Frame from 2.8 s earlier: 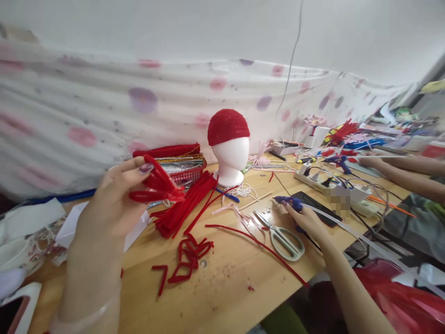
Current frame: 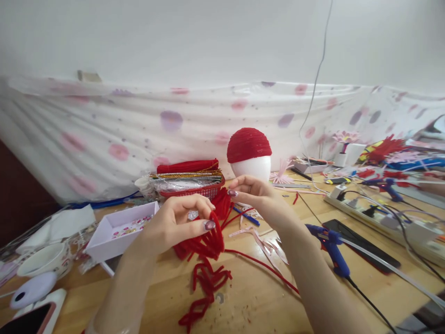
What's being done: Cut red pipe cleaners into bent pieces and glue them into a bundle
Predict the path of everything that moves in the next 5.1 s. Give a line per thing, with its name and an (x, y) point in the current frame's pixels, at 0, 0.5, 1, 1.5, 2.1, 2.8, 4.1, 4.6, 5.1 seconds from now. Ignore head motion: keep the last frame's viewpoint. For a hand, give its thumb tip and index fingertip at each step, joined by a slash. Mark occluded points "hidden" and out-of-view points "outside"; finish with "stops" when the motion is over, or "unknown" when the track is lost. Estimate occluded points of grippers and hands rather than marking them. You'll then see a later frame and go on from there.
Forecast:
bundle of red pipe cleaner loops: (207, 238) (217, 240) (215, 244) (201, 238) (200, 239) (201, 238) (202, 235) stops
left hand: (215, 226)/(208, 226) (225, 227)/(218, 227) (218, 226)/(212, 228) (200, 219)/(197, 224) (199, 221)/(197, 224) (202, 218)/(197, 222) stops
right hand: (228, 194)/(230, 189) (224, 192)/(227, 188) (224, 183)/(230, 206) (236, 187)/(239, 178) (235, 186)/(235, 177) (234, 197)/(235, 179) (236, 201)/(230, 192) (231, 192)/(229, 183) (225, 193)/(228, 213)

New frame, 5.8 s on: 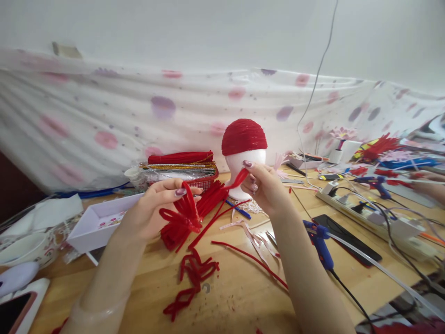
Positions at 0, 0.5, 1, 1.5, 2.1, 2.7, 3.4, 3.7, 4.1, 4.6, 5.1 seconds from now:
bundle of red pipe cleaner loops: (184, 212) (191, 205) (197, 206) (200, 210) (205, 215) (208, 218) (209, 216) (209, 214) (206, 211) (189, 198) (192, 189)
bent red pipe cleaner piece: (238, 180) (222, 200) (222, 198) (223, 200) (222, 204) hidden hidden hidden hidden hidden hidden
left hand: (185, 192)/(186, 191) (190, 190)/(189, 183) (198, 190)/(196, 185) (201, 193)/(200, 189) (207, 198)/(207, 194) (214, 201)/(210, 201) (214, 201)/(210, 197) (215, 198)/(210, 196) (208, 193)/(208, 190) (184, 180)/(181, 181) (186, 174)/(182, 172)
right hand: (239, 163)/(255, 180) (221, 182)/(239, 198) (222, 181)/(238, 193) (219, 180)/(239, 195) (218, 183)/(234, 198) (217, 186)/(231, 199) (214, 187)/(230, 200) (216, 185)/(231, 197) (216, 175)/(225, 198) (207, 210)/(206, 205) (207, 198)/(209, 199)

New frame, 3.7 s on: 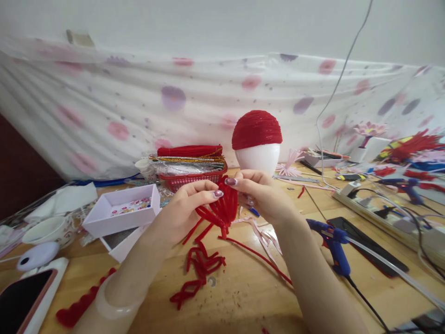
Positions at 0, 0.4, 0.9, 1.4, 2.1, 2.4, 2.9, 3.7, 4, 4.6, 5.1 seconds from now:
bundle of red pipe cleaner loops: (218, 210) (215, 207) (198, 192) (201, 183) (202, 181) (201, 181) (212, 197) (218, 202) (217, 198) stops
left hand: (226, 194)/(221, 191) (218, 188)/(218, 185) (194, 173)/(190, 174) (196, 167)/(192, 165) (192, 165)/(189, 163) (192, 166)/(189, 165) (214, 180)/(209, 179) (222, 187)/(215, 186) (221, 184)/(213, 184) (223, 186)/(216, 187) (220, 184)/(213, 184)
right hand: (227, 179)/(243, 194) (228, 170)/(236, 194) (217, 206)/(217, 201) (218, 194)/(219, 194) (219, 187)/(219, 190) (218, 190)/(215, 190) (249, 154)/(252, 192) (228, 185)/(245, 199) (230, 183)/(241, 198) (225, 181)/(241, 200) (230, 170)/(253, 193)

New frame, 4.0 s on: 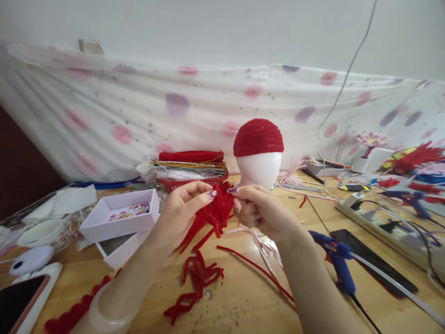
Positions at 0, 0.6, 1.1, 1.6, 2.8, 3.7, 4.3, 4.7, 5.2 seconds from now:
bundle of red pipe cleaner loops: (217, 208) (217, 211) (216, 208) (199, 183) (205, 182) (214, 180) (215, 179) (220, 182) (212, 197)
left hand: (221, 193)/(213, 193) (223, 196)/(216, 196) (220, 193)/(213, 193) (192, 170)/(191, 171) (198, 172)/(196, 173) (207, 179)/(203, 180) (207, 180)/(202, 182) (207, 196)/(197, 165) (210, 202)/(216, 193)
right hand: (231, 192)/(241, 208) (226, 190)/(241, 210) (231, 179)/(253, 204) (221, 188)/(212, 182) (219, 197)/(222, 187) (224, 194)/(229, 187) (232, 185)/(229, 185) (237, 184)/(235, 187) (227, 196)/(226, 197)

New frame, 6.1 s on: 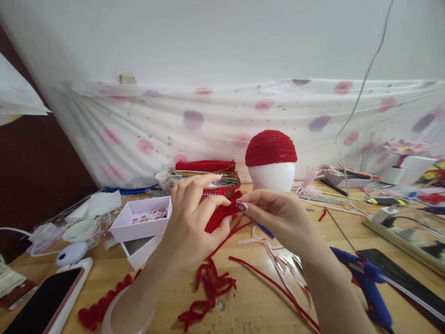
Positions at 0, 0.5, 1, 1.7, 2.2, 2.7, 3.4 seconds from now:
bundle of red pipe cleaner loops: (224, 206) (225, 207) (231, 198) (214, 203) (210, 206) (212, 204) (227, 185)
left hand: (221, 209)/(228, 205) (223, 209)/(229, 205) (202, 183)/(207, 175) (199, 180)/(216, 186) (198, 183)/(201, 192) (202, 182)/(202, 188) (207, 188)/(218, 173)
right hand: (238, 205)/(235, 206) (239, 204)/(236, 206) (244, 194)/(245, 197) (229, 206)/(230, 204) (226, 204)/(228, 204) (229, 204)/(228, 204) (243, 187)/(241, 190)

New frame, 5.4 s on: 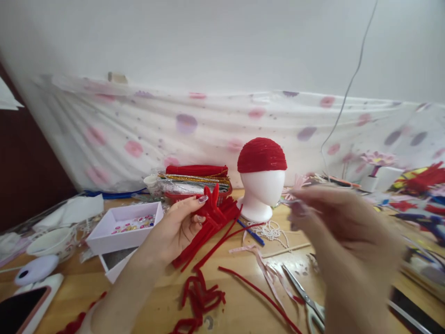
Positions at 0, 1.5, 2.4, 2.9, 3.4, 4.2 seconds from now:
bundle of red pipe cleaner loops: (212, 208) (220, 217) (229, 228) (227, 228) (218, 206) (221, 213)
left hand: (205, 202)/(202, 197) (214, 210)/(214, 207) (232, 229)/(231, 225) (234, 231)/(230, 230) (217, 207)/(215, 202) (222, 216)/(218, 205)
right hand: (322, 263)/(309, 241) (235, 221)/(230, 227) (227, 204)/(246, 226) (229, 199)/(244, 227) (264, 193)/(262, 202) (229, 231)/(221, 226)

